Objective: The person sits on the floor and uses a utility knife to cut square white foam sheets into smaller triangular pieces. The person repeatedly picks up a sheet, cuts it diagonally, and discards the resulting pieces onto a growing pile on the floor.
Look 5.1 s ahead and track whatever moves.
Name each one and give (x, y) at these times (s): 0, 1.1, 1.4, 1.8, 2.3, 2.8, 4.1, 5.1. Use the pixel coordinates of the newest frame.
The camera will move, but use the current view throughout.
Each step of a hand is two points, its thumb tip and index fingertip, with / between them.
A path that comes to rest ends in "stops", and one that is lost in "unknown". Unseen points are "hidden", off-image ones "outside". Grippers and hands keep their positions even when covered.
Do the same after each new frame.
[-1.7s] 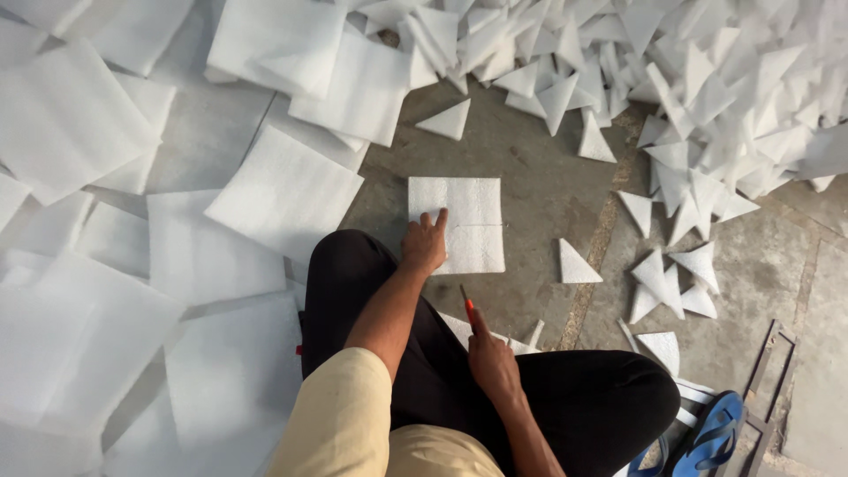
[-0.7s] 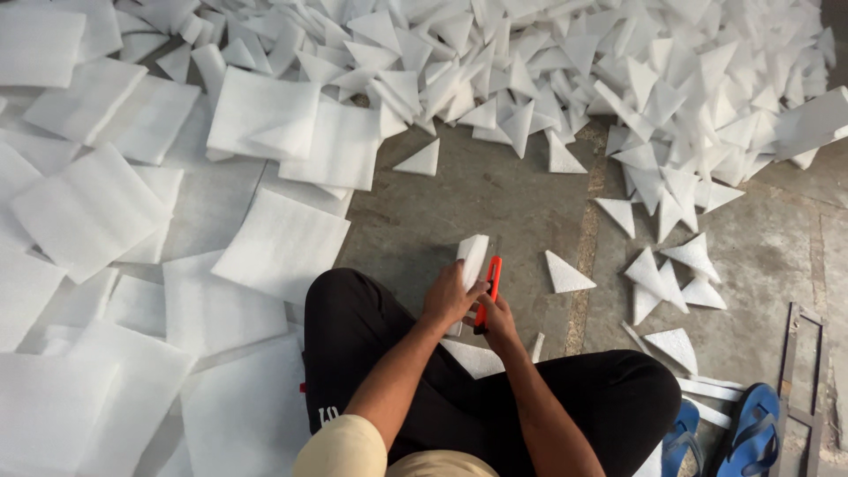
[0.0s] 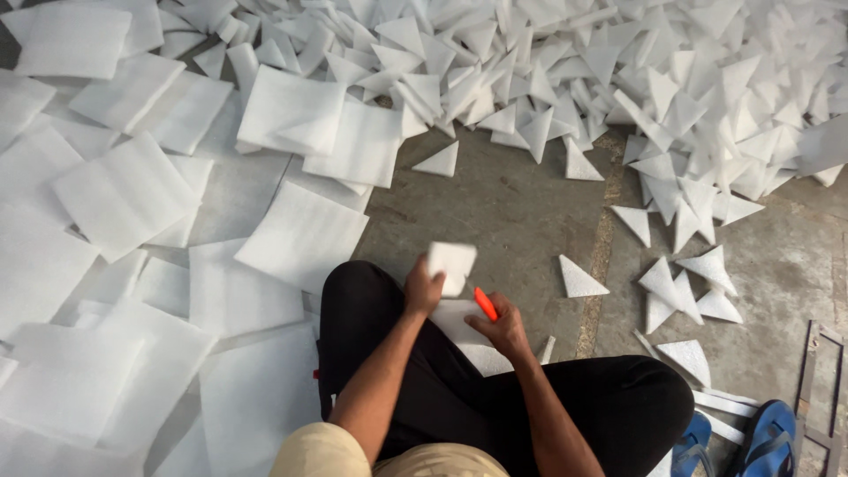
orange utility knife: (485, 303) (498, 288) (514, 281) (530, 278) (505, 281) (500, 285) (441, 223) (466, 329)
white foam sheet: (453, 285) (482, 331) (486, 342) hidden hidden hidden hidden hidden
white foam sheet: (302, 237) (302, 237) (302, 237) (302, 237) (307, 240) (291, 228) (441, 248) (440, 245)
left hand: (450, 274)/(444, 259) (479, 323)/(476, 293) (488, 358)/(494, 300) (442, 63)/(436, 5) (327, 272)/(313, 239) (316, 249)/(309, 226) (427, 273)/(426, 233) (428, 275)/(426, 235)
right hand: (467, 317)/(480, 312) (496, 296)/(498, 300) (519, 291)/(509, 292) (533, 287)/(521, 288) (502, 289)/(496, 294) (485, 300)/(496, 292) (448, 249)/(446, 218) (474, 358)/(471, 325)

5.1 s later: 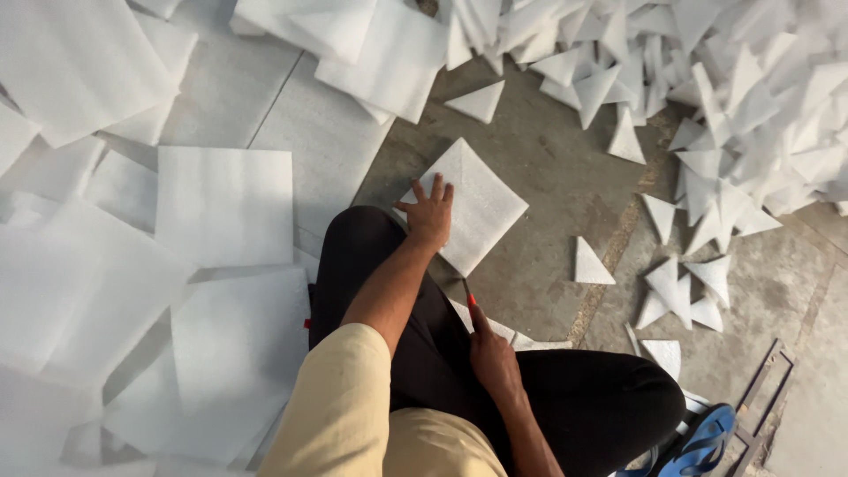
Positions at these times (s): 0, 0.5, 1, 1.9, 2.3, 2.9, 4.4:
orange utility knife: (472, 302) (473, 229) (464, 162) (478, 242) (473, 184) (472, 300) (501, 283)
white foam sheet: (462, 207) (464, 211) (464, 208) (469, 208) (468, 206) (469, 209) (477, 217)
left hand: (440, 233)/(446, 188) (440, 229)/(450, 190) (442, 223)/(450, 190) (454, 247)/(449, 192) (454, 246)/(448, 189) (448, 229)/(447, 199) (462, 238)/(454, 206)
right hand: (475, 333)/(478, 299) (475, 260)/(481, 230) (465, 187)/(470, 159) (478, 274)/(487, 244) (472, 209)/(480, 180) (476, 328)/(479, 298) (495, 313)/(503, 298)

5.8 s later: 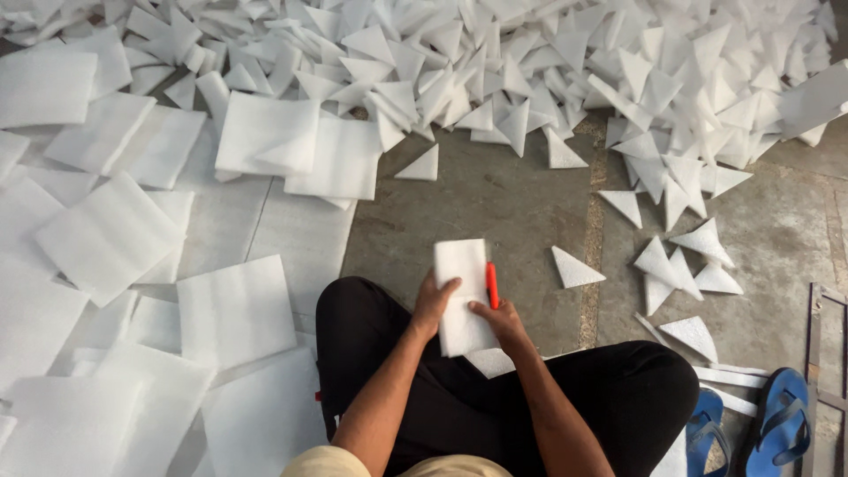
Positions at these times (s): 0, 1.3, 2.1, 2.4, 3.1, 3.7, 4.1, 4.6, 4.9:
orange utility knife: (492, 284) (496, 273) (514, 264) (495, 283) (507, 281) (458, 290) (422, 236) (412, 218) (433, 267)
white foam sheet: (465, 297) (488, 328) hidden hidden hidden hidden hidden hidden hidden
white foam sheet: (236, 311) (236, 311) (236, 311) (249, 310) (432, 235) (429, 250) (429, 260) stops
left hand: (458, 281)/(457, 268) (492, 343)/(487, 285) (297, 236)/(235, 218) (251, 329)/(185, 323) (388, 231)/(372, 211) (403, 261)/(400, 244) (410, 269)/(408, 243) stops
right hand: (471, 303)/(474, 304) (502, 287)/(496, 291) (507, 275)/(496, 283) (485, 296)/(491, 287) (501, 301)/(508, 285) (463, 316)/(468, 283) (433, 265)/(429, 233) (420, 237)/(418, 213) (442, 285)/(434, 262)

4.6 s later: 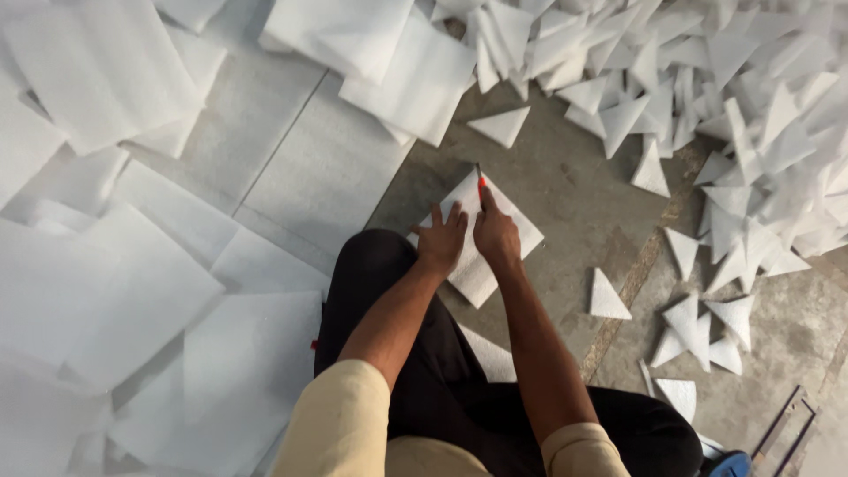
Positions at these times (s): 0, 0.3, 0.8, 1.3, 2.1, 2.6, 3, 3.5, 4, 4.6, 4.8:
orange utility knife: (481, 188) (483, 253) (497, 312) (489, 198) (487, 325) (495, 247) (493, 207) (490, 315) (495, 297) (498, 206) (497, 211)
left hand: (454, 241)/(462, 209) (454, 245)/(463, 211) (459, 250)/(461, 231) (452, 253)/(464, 209) (457, 258)/(466, 209) (468, 271)/(468, 215) (468, 268)/(468, 214) (467, 260)/(469, 213) (465, 253)/(475, 223) (464, 247)/(476, 215) (464, 248)/(475, 214)
right hand: (481, 214)/(488, 184) (486, 277)/(487, 248) (498, 347)/(506, 314) (488, 230)/(496, 199) (490, 355)/(492, 322) (494, 276)/(503, 246) (491, 233)/(500, 204) (492, 345)/(496, 314) (496, 329)/(506, 298) (496, 234)/(504, 206) (496, 239)/(503, 211)

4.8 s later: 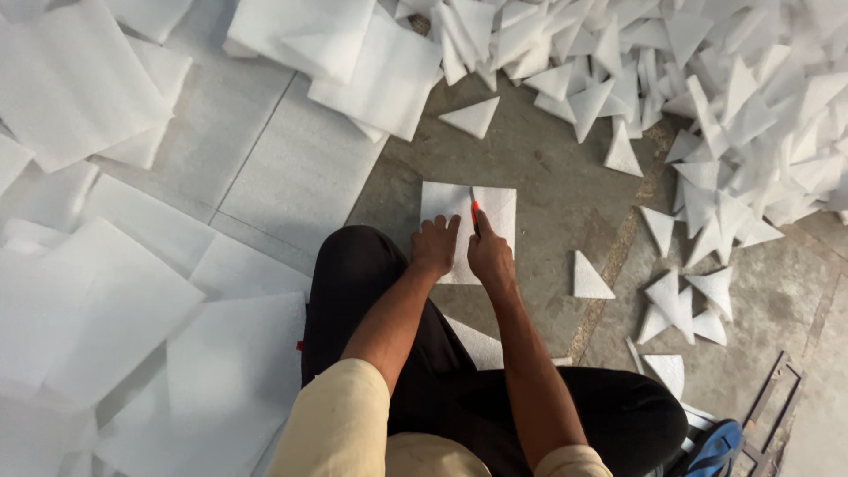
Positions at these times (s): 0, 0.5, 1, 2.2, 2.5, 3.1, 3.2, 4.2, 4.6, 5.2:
orange utility knife: (474, 212) (495, 310) (532, 275) (501, 278) (492, 287) (494, 284) (494, 284) (528, 256) (573, 267) (530, 267)
white foam sheet: (468, 233) (468, 239) (483, 263) (470, 278) (464, 282) (469, 316) (471, 313) (477, 322) hidden hidden
left hand: (445, 251)/(454, 216) (447, 252)/(459, 227) (449, 247)/(443, 227) (468, 248)/(465, 231) (458, 252)/(457, 241) (464, 322)/(469, 292) (463, 319)/(468, 289) (490, 339)/(492, 278) outside (409, 136)/(392, 79)
right hand: (476, 239)/(481, 212) (494, 339)/(506, 316) (515, 288)/(516, 285) (479, 290)/(482, 286) (472, 299)/(482, 289) (475, 306)/(487, 283) (474, 307)/(482, 288) (523, 263)/(513, 263) (562, 267)/(544, 266) (522, 271)/(512, 280)

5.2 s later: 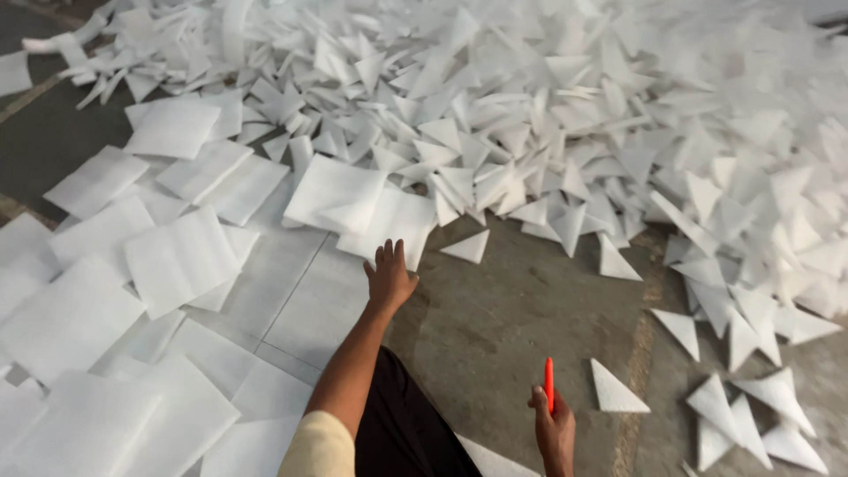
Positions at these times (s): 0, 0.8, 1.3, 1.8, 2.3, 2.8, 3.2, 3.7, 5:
orange utility knife: (549, 384) (537, 375) (527, 365) (574, 406) (565, 399) (525, 385) (487, 316) (481, 298) (487, 325)
white foam sheet: (392, 227) (283, 229) (379, 305) (459, 440) (469, 371) (465, 347) (467, 333) (458, 323) (459, 326)
left hand: (417, 278)/(400, 240) (298, 262)/(297, 271) (398, 332)/(396, 327) (465, 414)/(476, 378) (467, 372)/(470, 360) (474, 348)/(466, 309) (469, 381)/(467, 324) stops
right hand: (538, 387)/(535, 401) (525, 377)/(530, 385) (519, 380)/(525, 372) (546, 426)/(557, 404) (541, 427)/(553, 401) (518, 406)/(531, 381) (490, 350)/(494, 315) (482, 319)/(484, 292) (490, 350)/(493, 322)

